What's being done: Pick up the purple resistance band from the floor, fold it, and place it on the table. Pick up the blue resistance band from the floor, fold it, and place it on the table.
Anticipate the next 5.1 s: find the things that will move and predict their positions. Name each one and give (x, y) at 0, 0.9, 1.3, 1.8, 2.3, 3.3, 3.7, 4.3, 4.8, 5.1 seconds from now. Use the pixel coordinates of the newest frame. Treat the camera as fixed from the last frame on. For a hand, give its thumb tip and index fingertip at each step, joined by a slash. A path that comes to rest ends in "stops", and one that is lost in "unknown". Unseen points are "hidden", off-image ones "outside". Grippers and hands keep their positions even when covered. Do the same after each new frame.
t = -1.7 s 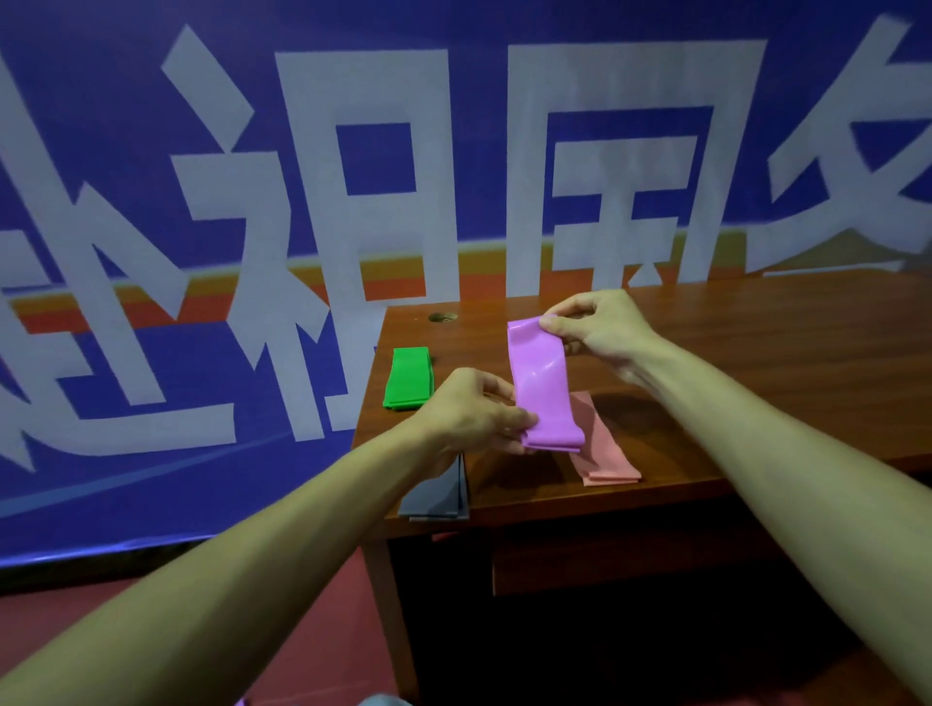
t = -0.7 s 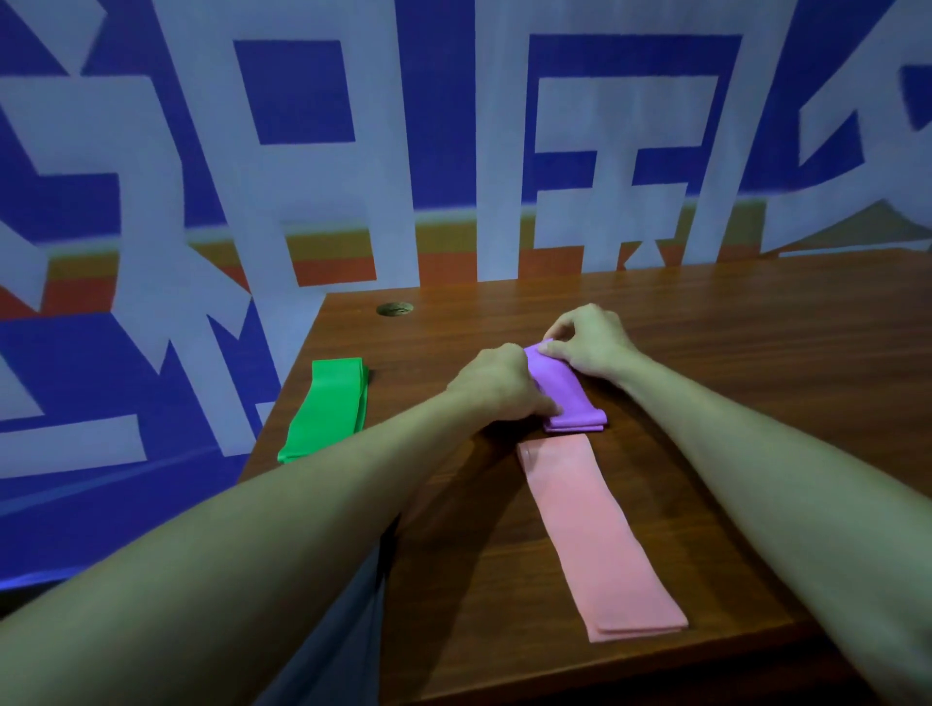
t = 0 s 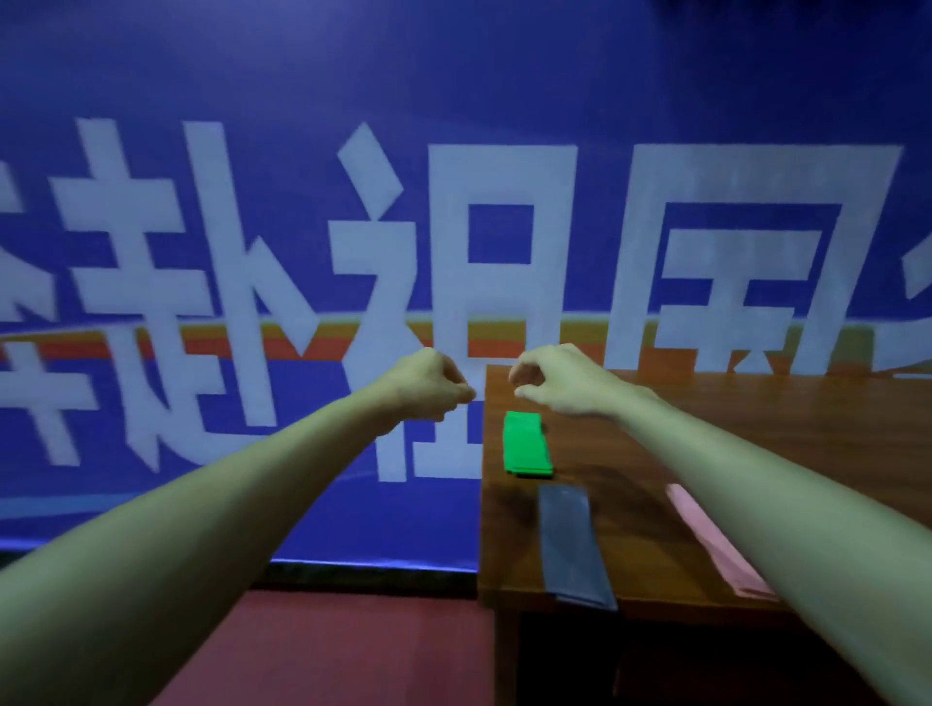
left hand: (473, 388)/(466, 398) outside outside outside outside outside outside outside (174, 686)/(185, 670) (137, 697)/(148, 679)
right hand: (517, 390)/(510, 382) outside outside outside outside outside outside outside outside outside

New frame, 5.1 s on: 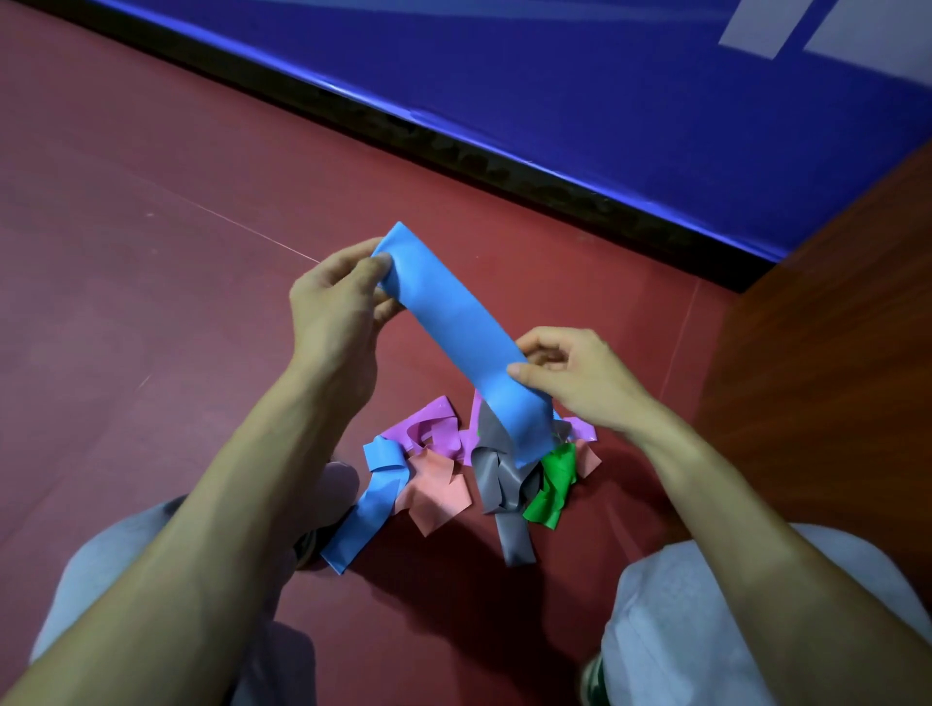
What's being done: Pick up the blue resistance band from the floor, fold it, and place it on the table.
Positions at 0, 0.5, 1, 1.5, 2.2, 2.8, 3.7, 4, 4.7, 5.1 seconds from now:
blue resistance band: (469, 338) (514, 336) (508, 377) (509, 344) (466, 316) (478, 307) (481, 346) (504, 345) hidden hidden
left hand: (386, 264)/(398, 244) (419, 289)/(444, 288) (508, 335)/(508, 303) (504, 335)/(502, 319) (438, 265)/(436, 240) (452, 247)/(458, 238) (486, 294)/(485, 300) (502, 307)/(505, 306) (901, 170)/(843, 148) unknown
right hand: (509, 370)/(504, 364) (556, 326)/(545, 308) (532, 341)/(515, 318) (560, 354)/(524, 307) (486, 388)/(489, 373) (482, 382)/(482, 366) (500, 303)/(499, 280) (519, 303)/(515, 297) unknown

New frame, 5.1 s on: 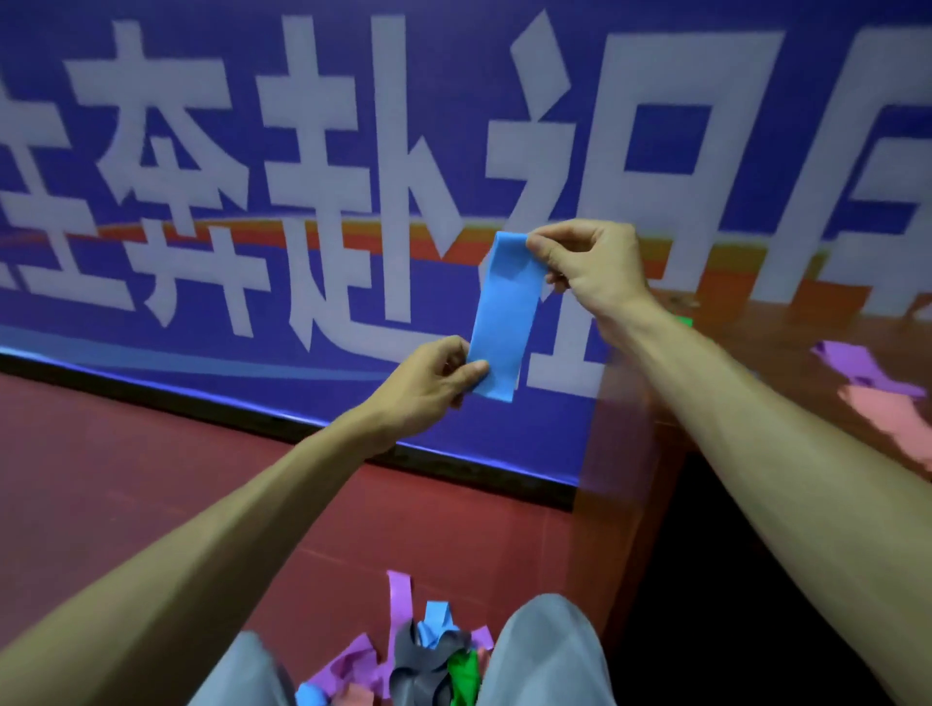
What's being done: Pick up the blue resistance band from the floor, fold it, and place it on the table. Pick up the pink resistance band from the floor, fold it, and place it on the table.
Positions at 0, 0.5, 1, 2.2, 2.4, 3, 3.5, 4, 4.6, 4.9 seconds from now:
blue resistance band: (505, 316) (835, 265) (854, 306) (767, 325) (767, 325) hidden hidden hidden hidden hidden
pink resistance band: (354, 696) (354, 696) (354, 696) (354, 696) (354, 696) (354, 696) (354, 696) outside (357, 605) (373, 549)
left hand: (485, 363)/(469, 382) (735, 332)/(747, 327) (807, 360)/(806, 344) (610, 290)/(613, 295) (487, 313)/(496, 315) (331, 533)/(336, 527) (323, 655)/(334, 649) (319, 702)/(332, 697) (328, 615)/(337, 617) (353, 587)/(360, 563)
right hand: (528, 240)/(526, 239) (832, 214)/(820, 205) (834, 260)/(830, 260) (656, 288)/(645, 291) (552, 313)/(552, 318) (398, 542)/(400, 543) (391, 651)/(387, 657) (358, 696)/(359, 705) (367, 595)/(367, 593) (386, 530)/(382, 529)

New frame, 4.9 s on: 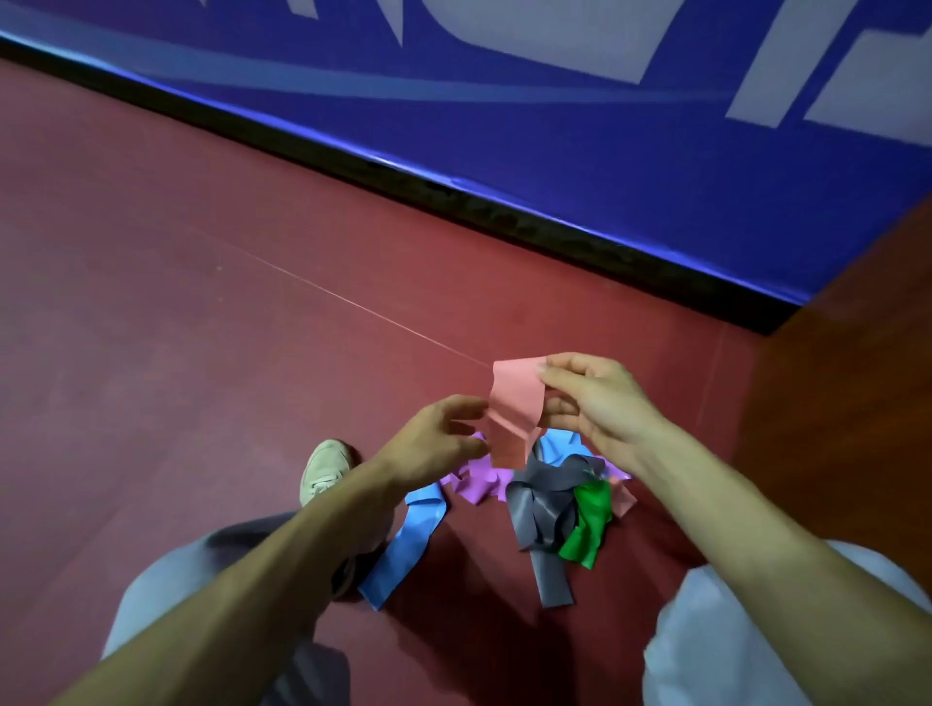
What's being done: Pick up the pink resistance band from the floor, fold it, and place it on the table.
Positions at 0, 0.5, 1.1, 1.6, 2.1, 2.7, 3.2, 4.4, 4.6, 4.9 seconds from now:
pink resistance band: (514, 409) (574, 382) (584, 381) (525, 358) (540, 380) (528, 371) (496, 340) (518, 328) (514, 329) (501, 322)
left hand: (479, 445)/(488, 408) (557, 418)/(555, 414) (557, 377)/(548, 380) (522, 357)/(518, 357) (524, 364)/(521, 331) (524, 343)/(528, 346) (447, 279)/(457, 274) (505, 284)/(522, 280) (504, 286)/(524, 278) (457, 266)/(472, 256)
right hand: (534, 374)/(528, 372) (583, 332)/(582, 329) (609, 363)/(612, 354) (527, 369)/(525, 367) (536, 367)/(537, 361) (523, 392)/(523, 355) (518, 386)/(526, 386) (529, 394)/(516, 341) (526, 397)/(509, 346) (522, 387)/(532, 390)

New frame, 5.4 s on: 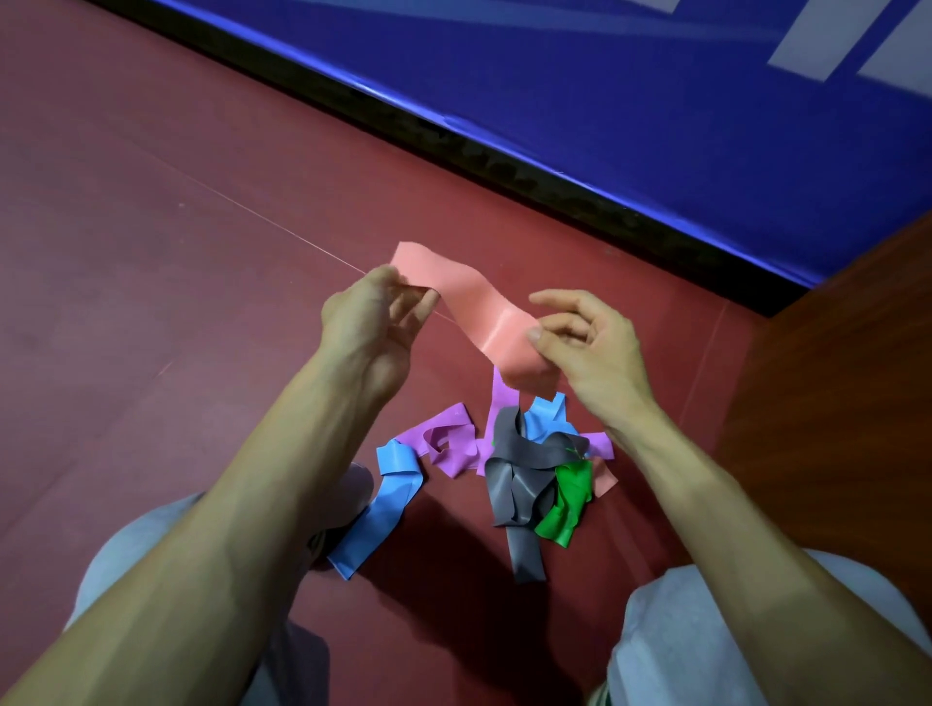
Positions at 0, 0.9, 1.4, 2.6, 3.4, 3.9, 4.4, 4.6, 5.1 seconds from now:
pink resistance band: (484, 314) (536, 349) (502, 365) (484, 300) (481, 307) (484, 347) (502, 346) (496, 361) (650, 319)
left hand: (407, 273)/(407, 270) (522, 328)/(520, 325) (486, 322)/(492, 319) (442, 236)/(447, 236) (445, 232)/(447, 233) (510, 313)/(502, 312) (513, 319)/(498, 307) (523, 318)/(507, 277) (628, 300)/(638, 295)
right hand: (528, 334)/(529, 299) (537, 320)/(539, 285) (550, 360)/(519, 321) (523, 343)/(520, 348) (526, 357)/(519, 368) (515, 337)/(505, 315) (521, 322)/(514, 321) (540, 320)/(534, 315) (778, 144)/(763, 122)

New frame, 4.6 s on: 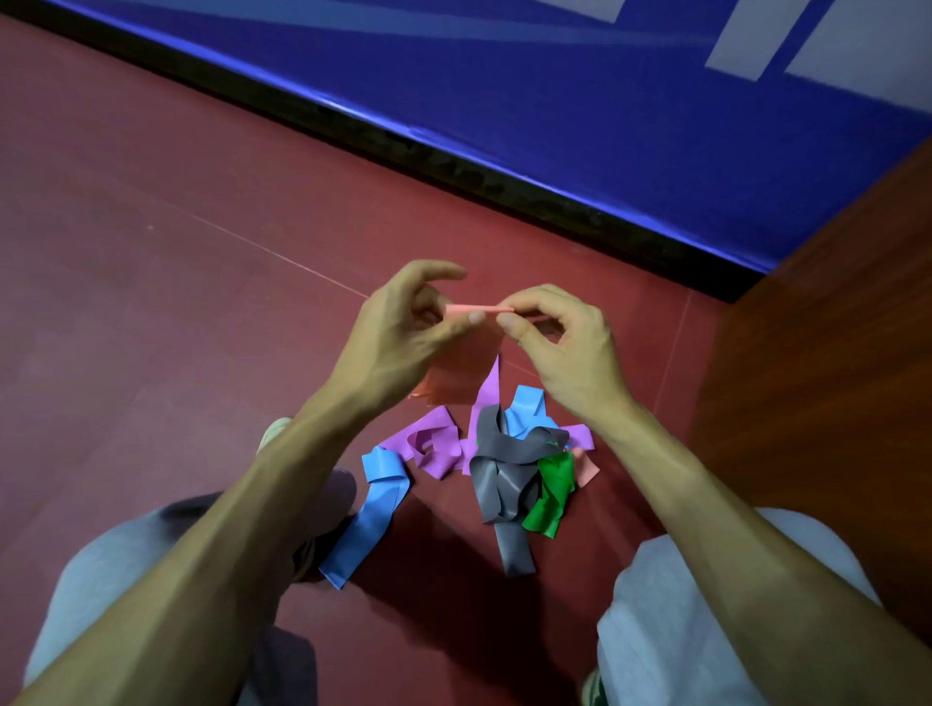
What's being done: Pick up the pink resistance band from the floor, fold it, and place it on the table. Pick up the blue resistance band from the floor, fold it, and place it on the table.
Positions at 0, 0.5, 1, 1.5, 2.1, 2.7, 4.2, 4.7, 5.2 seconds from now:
pink resistance band: (463, 355) (573, 296) hidden hidden hidden hidden hidden hidden hidden
left hand: (484, 312)/(468, 276) (555, 282)/(562, 277) unknown
right hand: (502, 314)/(495, 309) (653, 141)/(636, 124) unknown

